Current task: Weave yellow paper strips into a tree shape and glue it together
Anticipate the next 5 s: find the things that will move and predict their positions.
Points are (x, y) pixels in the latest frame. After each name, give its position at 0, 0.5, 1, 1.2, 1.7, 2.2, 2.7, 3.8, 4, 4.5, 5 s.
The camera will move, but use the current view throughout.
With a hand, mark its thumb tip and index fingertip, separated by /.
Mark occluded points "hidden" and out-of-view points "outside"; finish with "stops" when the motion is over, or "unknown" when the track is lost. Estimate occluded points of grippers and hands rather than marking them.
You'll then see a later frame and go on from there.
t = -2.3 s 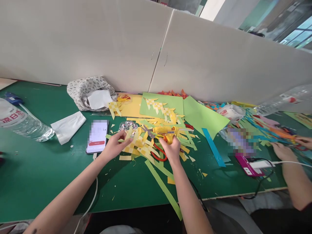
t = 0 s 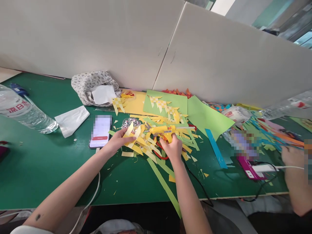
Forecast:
yellow hot glue gun: (164, 131) (172, 131) (176, 135) stops
large woven yellow paper piece: (133, 136) (129, 134) (129, 133) (128, 133) (126, 134) (127, 136) (128, 138) (132, 145) (132, 146) stops
medium woven yellow paper piece: (146, 146) (146, 146) (145, 143) (144, 143) (144, 141) (145, 143) (152, 145) (146, 151) stops
left hand: (137, 137)/(135, 132) (131, 131)/(130, 128) (130, 130)/(130, 127) (130, 130)/(130, 126) (128, 128)/(127, 125) (129, 131)/(130, 127) (132, 135)/(133, 130) (137, 145)/(138, 139) (137, 146)/(138, 141) stops
right hand: (162, 138)/(167, 136) (171, 132)/(178, 132) (143, 142)/(150, 137) (142, 142)/(149, 138) (140, 145)/(145, 134) (142, 145)/(145, 136) (150, 142)/(155, 142) (146, 146)/(148, 142) (143, 147)/(147, 143) stops

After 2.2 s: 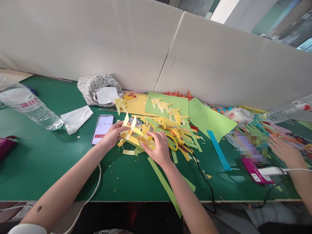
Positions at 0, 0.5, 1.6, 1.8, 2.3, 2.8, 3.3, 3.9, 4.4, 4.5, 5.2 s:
large woven yellow paper piece: (129, 133) (130, 135) (133, 142) (134, 143) (134, 144) (134, 145) (134, 145) (135, 145) (135, 145) (135, 145) (132, 143)
medium woven yellow paper piece: (147, 141) (153, 144) (147, 149) (146, 150) (147, 150) (146, 151) (146, 151) (146, 150) (147, 151) (146, 151) (147, 147)
left hand: (131, 128)/(132, 125) (134, 133)/(135, 128) (138, 142)/(139, 138) (138, 143)/(140, 139) (139, 145)/(142, 139) (139, 144)/(142, 140) (139, 146)/(142, 139) (141, 147)/(139, 138) (141, 147)/(138, 137) (141, 148)/(139, 138) (138, 144)/(137, 138)
right hand: (143, 143)/(147, 134) (152, 141)/(156, 140) (147, 143)/(149, 140) (144, 144)/(149, 141) (144, 144)/(150, 139) (144, 144)/(150, 140) (144, 145)/(150, 138) (145, 145)/(150, 134) (146, 144)/(150, 133) (147, 144)/(151, 133) (167, 131)/(165, 130)

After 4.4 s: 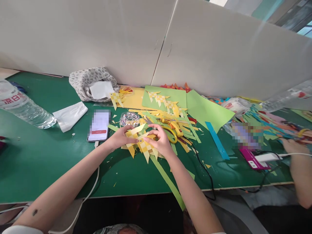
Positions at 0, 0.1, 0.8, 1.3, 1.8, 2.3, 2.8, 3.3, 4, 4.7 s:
yellow hot glue gun: (175, 128) (175, 128) (175, 128) (175, 128) (175, 128) (175, 128) (175, 128) (175, 128) (173, 123) (170, 121)
large woven yellow paper piece: (133, 139) (133, 139) (130, 137) (131, 143) (117, 124) (123, 129) (129, 146) (130, 154) stops
medium woven yellow paper piece: (145, 144) (145, 145) (145, 140) (146, 148) (130, 115) (138, 121) (145, 141) (140, 139) (138, 139) (139, 142)
left hand: (139, 141)/(136, 131) (139, 141)/(137, 131) (136, 137)/(135, 132) (140, 146)/(140, 141) (122, 121)/(121, 117) (132, 127)/(128, 122) (138, 136)/(138, 136) (140, 140)/(136, 137) (138, 136)/(135, 135) (140, 138)/(138, 140)
right hand: (145, 138)/(148, 126) (145, 138)/(149, 127) (166, 123)/(163, 122) (157, 128)/(161, 124) (150, 136)/(152, 127) (154, 132)/(155, 127) (151, 135)/(155, 121) (164, 126)/(167, 121) (172, 124)/(179, 121) (169, 122)/(176, 121)

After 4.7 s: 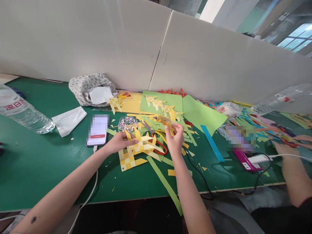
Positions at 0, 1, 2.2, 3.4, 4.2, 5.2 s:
yellow hot glue gun: (167, 125) (156, 123) (166, 125) (155, 126) stops
left hand: (138, 142)/(136, 143) (138, 136)/(137, 142) (136, 138)/(136, 133) (135, 137)/(133, 136) stops
right hand: (166, 126)/(172, 125) (155, 131)/(163, 127) (162, 128)/(172, 125) (155, 132)/(161, 124) (156, 132)/(161, 124) (161, 130)/(165, 123)

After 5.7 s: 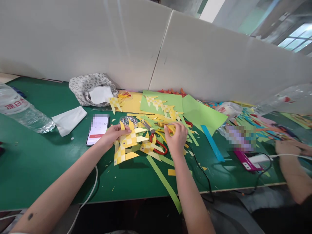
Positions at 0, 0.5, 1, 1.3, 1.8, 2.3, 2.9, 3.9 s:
large woven yellow paper piece: (121, 153) (123, 153) (121, 158) (119, 163) (127, 153) (127, 157) (122, 163) (118, 161)
medium woven yellow paper piece: (129, 138) (130, 138) (132, 147) (133, 154) (137, 143) (138, 146) (136, 154) (132, 150)
small woven yellow paper piece: (148, 147) (149, 146) (146, 144) (147, 141) (142, 128) (143, 131) (148, 139) (145, 139)
left hand: (132, 132)/(129, 131) (132, 131)/(130, 130) (135, 141)/(134, 139) (138, 148)/(138, 148) (137, 139)/(135, 138) (136, 142)/(135, 139) (140, 147)/(139, 146) (138, 143)/(136, 141)
right hand: (164, 128)/(169, 125) (144, 149)/(153, 142) (150, 138)/(152, 132) (150, 136)/(156, 129) (177, 125)/(167, 126) (149, 144)/(147, 139) (148, 137)/(148, 137) (146, 140)/(148, 140)

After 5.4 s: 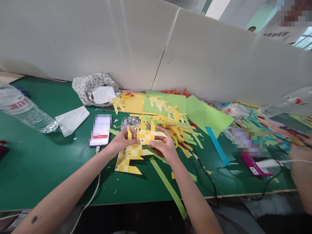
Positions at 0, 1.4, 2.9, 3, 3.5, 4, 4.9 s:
yellow hot glue gun: (178, 133) (178, 133) (180, 123) (172, 123) (159, 130) stops
large woven yellow paper piece: (123, 162) (138, 189) (141, 190) stops
medium woven yellow paper piece: (135, 149) (140, 167) stops
small woven yellow paper piece: (147, 135) (141, 149) stops
left hand: (141, 142)/(136, 136) (128, 123)/(129, 128) (140, 143)/(135, 140) (140, 142)/(134, 139) (140, 144)/(133, 140) (139, 144)/(133, 141) (140, 144)/(138, 141)
right hand: (150, 141)/(156, 128) (146, 149)/(147, 132) (175, 128)/(188, 122) (171, 129)/(184, 121) (162, 135)/(167, 127) (162, 135)/(165, 128) (163, 134)/(166, 130)

